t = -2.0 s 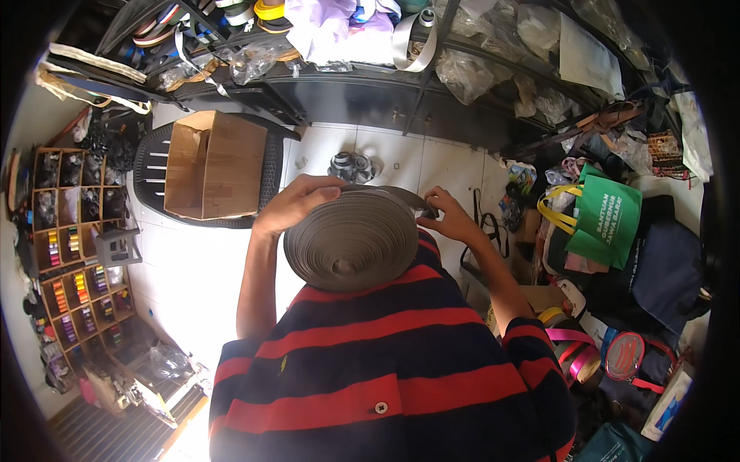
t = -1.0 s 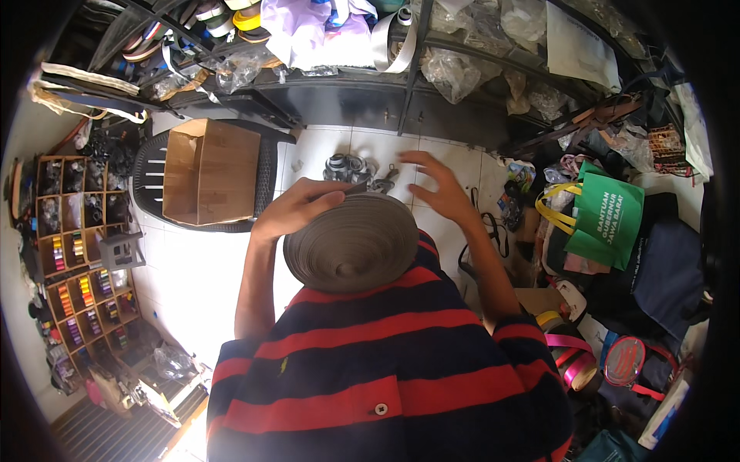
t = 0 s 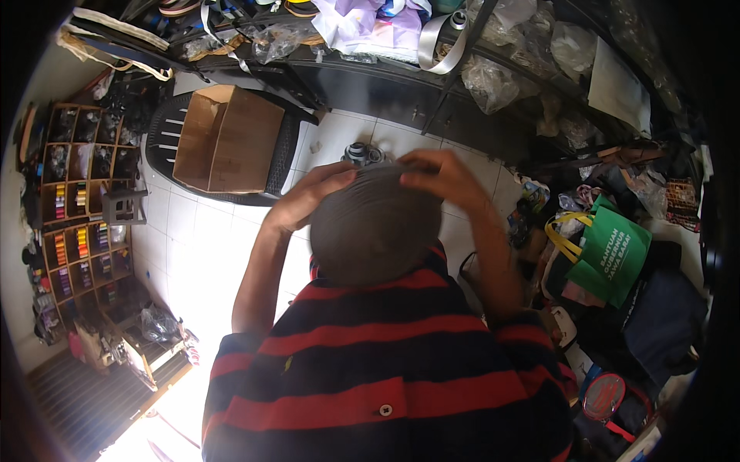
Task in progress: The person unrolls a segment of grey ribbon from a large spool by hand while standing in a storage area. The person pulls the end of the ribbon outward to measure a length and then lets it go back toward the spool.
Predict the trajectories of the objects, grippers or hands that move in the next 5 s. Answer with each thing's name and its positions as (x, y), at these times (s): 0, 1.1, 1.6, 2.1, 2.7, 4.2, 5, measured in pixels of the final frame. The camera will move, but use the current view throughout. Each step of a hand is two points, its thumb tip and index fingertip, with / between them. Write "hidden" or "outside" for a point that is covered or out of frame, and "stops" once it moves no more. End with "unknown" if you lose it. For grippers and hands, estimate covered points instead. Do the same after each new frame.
large roll of grey ribbon: (375, 226) (366, 240) (323, 240) (297, 213) (266, 219) (262, 210) (265, 202)
left hand: (354, 178)/(366, 185) (386, 185)/(373, 190) (344, 194)/(341, 189) (289, 155)/(298, 167) (272, 176)/(278, 177) (272, 172)/(285, 166) (267, 162)/(282, 157)
right hand: (399, 182)/(397, 164) (405, 205)/(409, 195) (354, 216)/(360, 197) (317, 172)/(321, 170) (302, 199)/(324, 195) (352, 188)/(353, 174) (343, 189)/(354, 182)

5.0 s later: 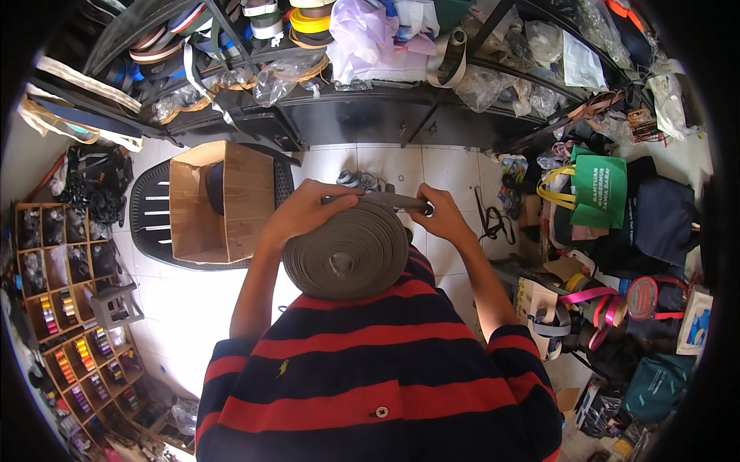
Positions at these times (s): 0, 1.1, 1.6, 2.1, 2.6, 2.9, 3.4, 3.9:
large roll of grey ribbon: (345, 247) (385, 247) (402, 252) (429, 246) (447, 241) (453, 237) (460, 237) (470, 229)
left hand: (356, 201)/(361, 194) (362, 212)/(357, 209) (430, 198)/(415, 191) (442, 189)/(444, 177) (463, 184)/(458, 174) (463, 182)/(457, 177) (446, 185)/(435, 189) (468, 171)/(455, 178)
right hand: (411, 212)/(420, 202) (410, 215)/(405, 200) (428, 220)/(415, 200) (465, 176)/(463, 164) (473, 163)/(476, 170) (475, 190)/(473, 180) (493, 207)/(487, 195) (475, 176)/(463, 170)

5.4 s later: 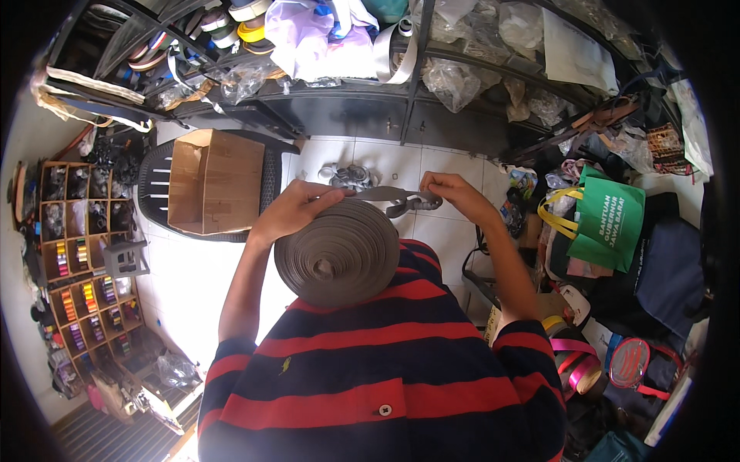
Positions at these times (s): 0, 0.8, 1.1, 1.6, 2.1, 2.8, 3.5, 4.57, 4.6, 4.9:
large roll of grey ribbon: (336, 253) (332, 257) (332, 257) (332, 259) (336, 254) (325, 247) (335, 251) (280, 242) (277, 242) (250, 239)
left hand: (342, 194)/(349, 194) (332, 197)/(338, 200) (331, 199)/(335, 200) (329, 201)/(332, 203) (341, 198)/(344, 200) (309, 184)/(313, 190) (320, 197)/(322, 202) (260, 195)/(268, 198) (256, 196)/(265, 197) (264, 194)/(280, 179)
right hand: (426, 193)/(425, 190) (416, 195)/(422, 185) (428, 193)/(427, 187) (427, 182)/(425, 178) (355, 198)/(347, 189) (361, 224)/(360, 203) (372, 232)/(367, 195) (316, 217)/(323, 200) (313, 216)/(320, 200) (284, 211)/(290, 201)

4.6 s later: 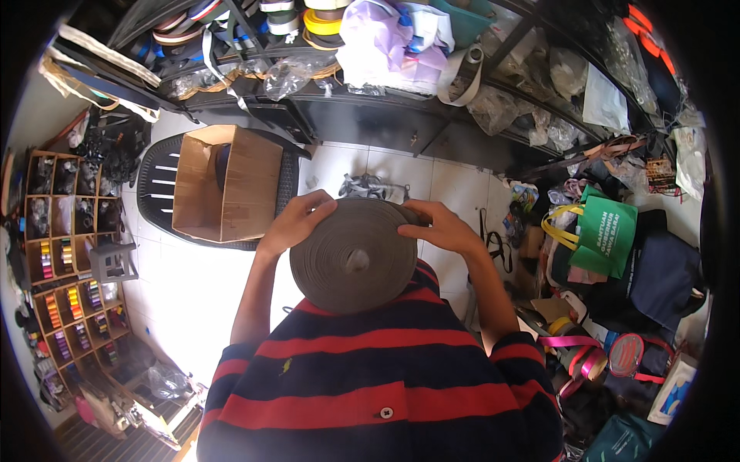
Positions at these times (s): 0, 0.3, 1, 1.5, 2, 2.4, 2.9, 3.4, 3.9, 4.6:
large roll of grey ribbon: (354, 255) (325, 252) (305, 248) (302, 251) (289, 253) (291, 250) (295, 250) (327, 252) (371, 261) (410, 275)
left hand: (334, 205)/(336, 206) (356, 205)/(370, 189) (320, 204)/(332, 195) (316, 206)/(329, 195) (296, 206)/(306, 197) (297, 204)/(308, 196) (299, 203)/(311, 195) (335, 205)/(344, 198) (377, 212)/(382, 203) (411, 229)/(410, 218)
right hand: (399, 230)/(397, 213) (371, 224)/(369, 213) (406, 211)/(401, 198) (344, 216)/(331, 191) (393, 197)/(380, 182) (403, 193)/(396, 180) (411, 209)/(411, 201) (447, 216)/(443, 211) (460, 209)/(456, 205) (478, 184)/(473, 182)

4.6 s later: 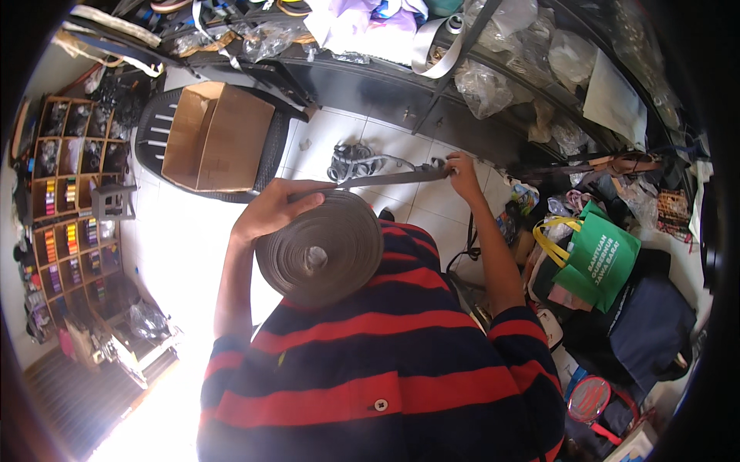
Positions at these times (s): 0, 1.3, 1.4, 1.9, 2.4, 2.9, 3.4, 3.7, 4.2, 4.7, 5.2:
large roll of grey ribbon: (318, 247) (266, 237) (258, 228) (258, 183) (232, 207) (242, 193) (224, 205) (234, 202) (241, 206) (299, 206) (342, 212)
left hand: (324, 198)/(332, 187) (263, 190)/(277, 175) (257, 179)/(272, 165) (247, 136)/(260, 134) (248, 167)/(261, 164) (219, 144)/(236, 151) (228, 164)/(238, 158) (223, 164)/(232, 151) (229, 206)/(233, 154) (281, 213)/(278, 148) (347, 220)/(344, 154)
right hand: (454, 169)/(447, 165) (297, 192)/(294, 174) (290, 191)/(296, 170) (302, 160)/(313, 148) (254, 183)/(267, 166) (262, 167)/(281, 152) (253, 202)/(270, 185) (247, 204)/(286, 171) (264, 205)/(298, 172) (322, 209)/(351, 172) (362, 225)/(381, 171)

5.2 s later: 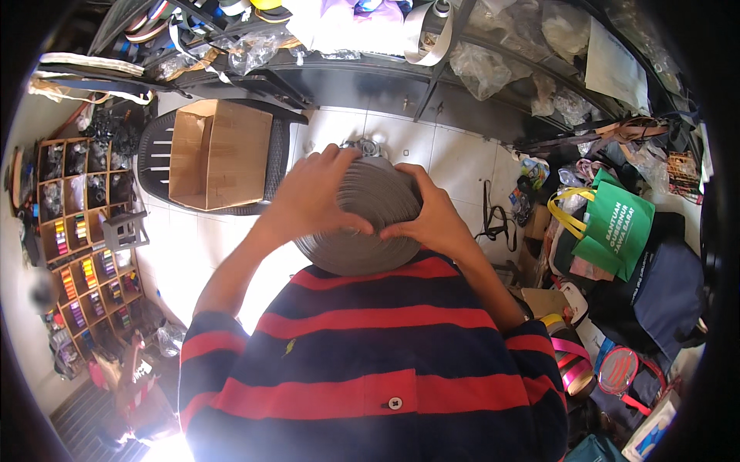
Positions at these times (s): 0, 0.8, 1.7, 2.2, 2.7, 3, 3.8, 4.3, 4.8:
large roll of grey ribbon: (360, 217) (382, 220) (369, 236) (365, 240) (369, 245) (358, 252) (323, 250) (275, 240) (284, 241)
left hand: (365, 225)/(354, 158) (373, 167)/(371, 167) (349, 198)/(350, 193) (341, 206)/(342, 200) (348, 214)/(350, 203) (332, 226)/(331, 215) (305, 220)/(318, 194) (247, 208)/(258, 187) (278, 185)/(286, 186)
right hand: (381, 229)/(394, 170) (428, 191)/(432, 175) (504, 150)/(497, 142) (540, 160)/(540, 153) (563, 159)/(567, 152) (572, 155)/(577, 155) (410, 160)/(398, 146) (313, 241)/(327, 217) (290, 194)/(304, 184)

